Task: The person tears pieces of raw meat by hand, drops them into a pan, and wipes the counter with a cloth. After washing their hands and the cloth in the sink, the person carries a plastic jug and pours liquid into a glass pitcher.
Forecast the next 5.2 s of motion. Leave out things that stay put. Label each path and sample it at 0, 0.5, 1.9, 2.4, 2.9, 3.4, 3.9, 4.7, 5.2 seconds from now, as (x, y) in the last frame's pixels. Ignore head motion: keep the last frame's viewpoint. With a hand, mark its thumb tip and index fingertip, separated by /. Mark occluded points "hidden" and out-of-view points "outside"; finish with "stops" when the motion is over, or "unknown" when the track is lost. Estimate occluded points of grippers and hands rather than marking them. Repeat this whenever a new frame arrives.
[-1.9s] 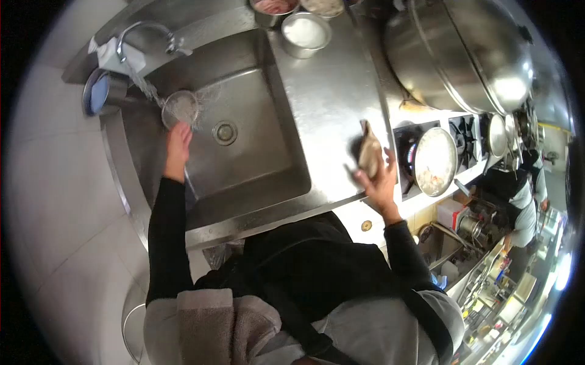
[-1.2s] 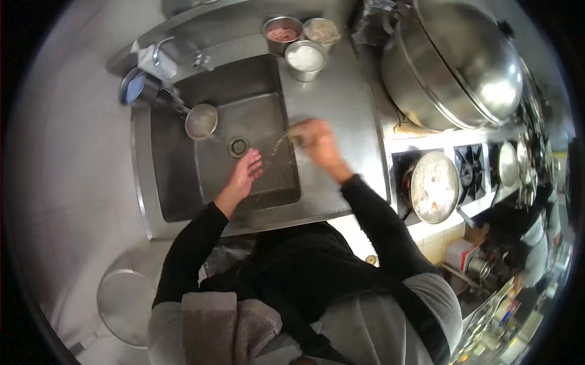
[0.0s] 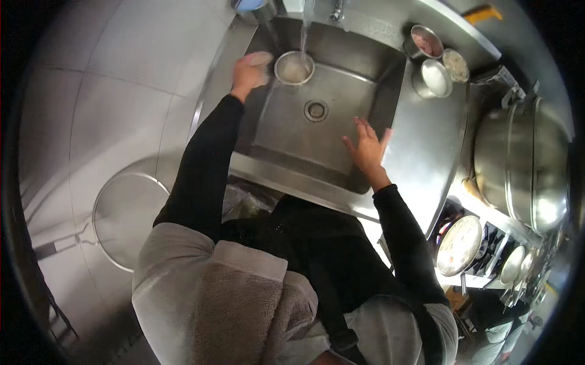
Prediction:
beige wiping cloth: (260, 64) (301, 28) hidden (390, 153) (385, 165) (379, 152) (376, 148) (391, 164) (398, 169)
left hand: (266, 65)/(263, 56) outside (301, 8)/(298, 10) outside (310, 129)/(314, 120) (305, 163)/(298, 161) (302, 164)/(288, 161) (312, 134)/(308, 128) (365, 124)/(369, 110)
right hand: (347, 137)/(359, 118) (292, 29)/(294, 26) (289, 32)/(296, 23) (390, 153)/(405, 140) (389, 164)/(407, 157) (389, 170)/(409, 163) (394, 176)/(412, 169) (406, 197)/(421, 190) (386, 283)/(384, 284)

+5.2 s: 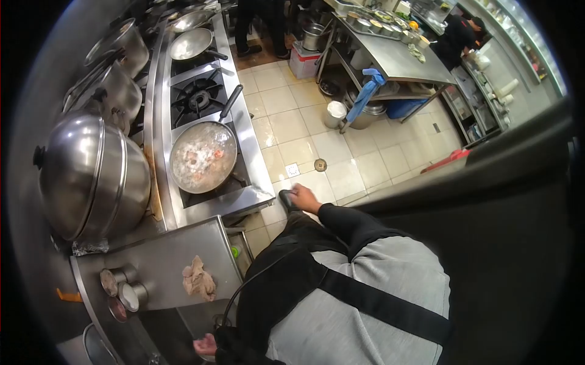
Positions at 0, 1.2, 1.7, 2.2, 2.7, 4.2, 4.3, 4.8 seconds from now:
light green cloth: (417, 53) (417, 53) (417, 53) (400, 46) (387, 46) (387, 51) stops
plastic jug with red cap: hidden hidden hidden hidden hidden (330, 40) (356, 22) (454, 77)
left hand: (194, 331)/(185, 336) (286, 83)/(279, 70) (291, 67)/(280, 62) (320, 85)/(317, 84) (337, 68)/(335, 67) (323, 33)/(317, 30) (351, 17)/(346, 12) (448, 72)/(445, 71)
right hand: (289, 195)/(292, 191) (374, 138)/(375, 134) (427, 76)/(428, 79) (395, 47)/(399, 48) (385, 52)/(391, 48) (401, 54)/(405, 52) (412, 61)/(414, 60) (459, 80)/(452, 78)

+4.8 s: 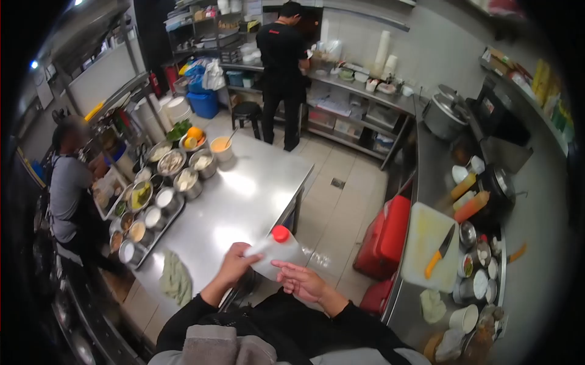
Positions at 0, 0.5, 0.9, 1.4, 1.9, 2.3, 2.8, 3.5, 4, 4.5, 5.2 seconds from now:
plastic jug with red cap: (277, 255) (353, 177) (340, 147) (305, 114) (273, 87) (244, 79) (220, 77) (214, 69) (221, 67) stops
left hand: (260, 256)/(256, 251) (330, 175)/(331, 174) (333, 135)/(335, 128) (301, 117)/(295, 111) (269, 88)/(269, 85) (240, 80)/(241, 77) (214, 80)/(217, 77) (208, 70)/(212, 68) (217, 67)/(219, 66) stops
right hand: (285, 271)/(274, 262) (355, 180)/(356, 185) (345, 153)/(346, 154) (309, 114)/(309, 117) (278, 89)/(278, 91) (247, 82)/(247, 84) (223, 77)/(224, 79) (214, 69)/(216, 70) (220, 69)/(222, 69) stops

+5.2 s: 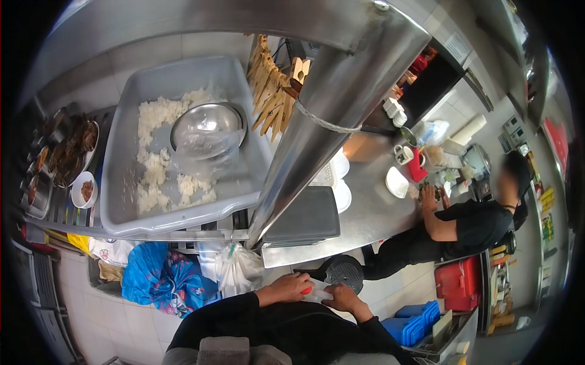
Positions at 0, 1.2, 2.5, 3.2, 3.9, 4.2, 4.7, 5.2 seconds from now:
plastic jug with red cap: (317, 291) (319, 290) hidden hidden (371, 323) (386, 345) (412, 343) (442, 313)
left hand: (302, 295)/(313, 286) (307, 296)/(304, 284) (275, 281)/(270, 280) (262, 291)/(258, 291) (275, 292)/(272, 292) (330, 303)/(323, 302) (421, 342)/(421, 335) (445, 310)/(449, 308)
right hand: (323, 302)/(325, 293) (329, 301)/(331, 292) (370, 254)/(367, 256) (356, 262)/(358, 258) (378, 326)/(382, 326) (394, 348)/(397, 346) (417, 348)/(420, 343) (449, 315)/(451, 312)

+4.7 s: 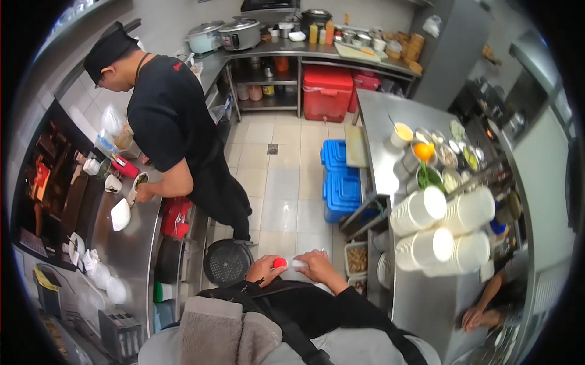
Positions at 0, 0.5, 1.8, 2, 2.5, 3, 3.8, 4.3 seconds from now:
plastic jug with red cap: (292, 268) (293, 187) (318, 78) (331, 74) (375, 57) (398, 50) (404, 53) hidden
left hand: (286, 269)/(280, 259) (283, 187)/(287, 176) (316, 72)/(317, 71) (329, 69)/(333, 67) (374, 52)/(378, 52) (396, 44)/(400, 43) (415, 86)/(417, 86) (438, 100)/(438, 101)
right hand: (297, 271)/(295, 261) (296, 181)/(296, 174) (322, 76)/(322, 73) (333, 72)/(335, 70) (376, 52)/(382, 51) (401, 78)/(403, 80) (448, 91)/(449, 93) (464, 114)/(464, 117)

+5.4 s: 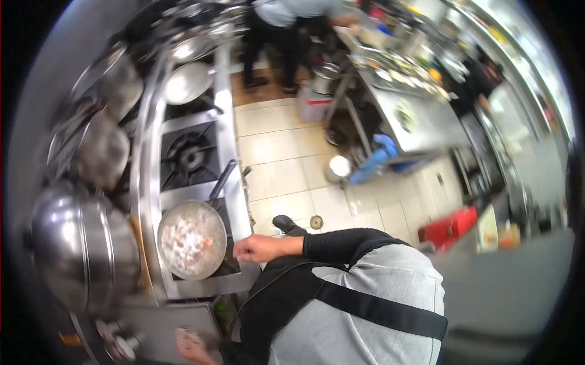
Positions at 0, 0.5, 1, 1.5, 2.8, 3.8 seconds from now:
beige wiping cloth: (187, 341) (191, 343) (194, 344) (198, 345) outside (183, 348)
left hand: (194, 330)/(185, 324) (154, 336)/(146, 333) (191, 309)/(187, 303) (211, 350)/(204, 346) outside (177, 342)/(164, 338)
right hand: (242, 260)/(239, 257) (255, 286)/(254, 281) (280, 268)/(280, 263) (260, 252)/(261, 253) outside (217, 328)/(214, 326)

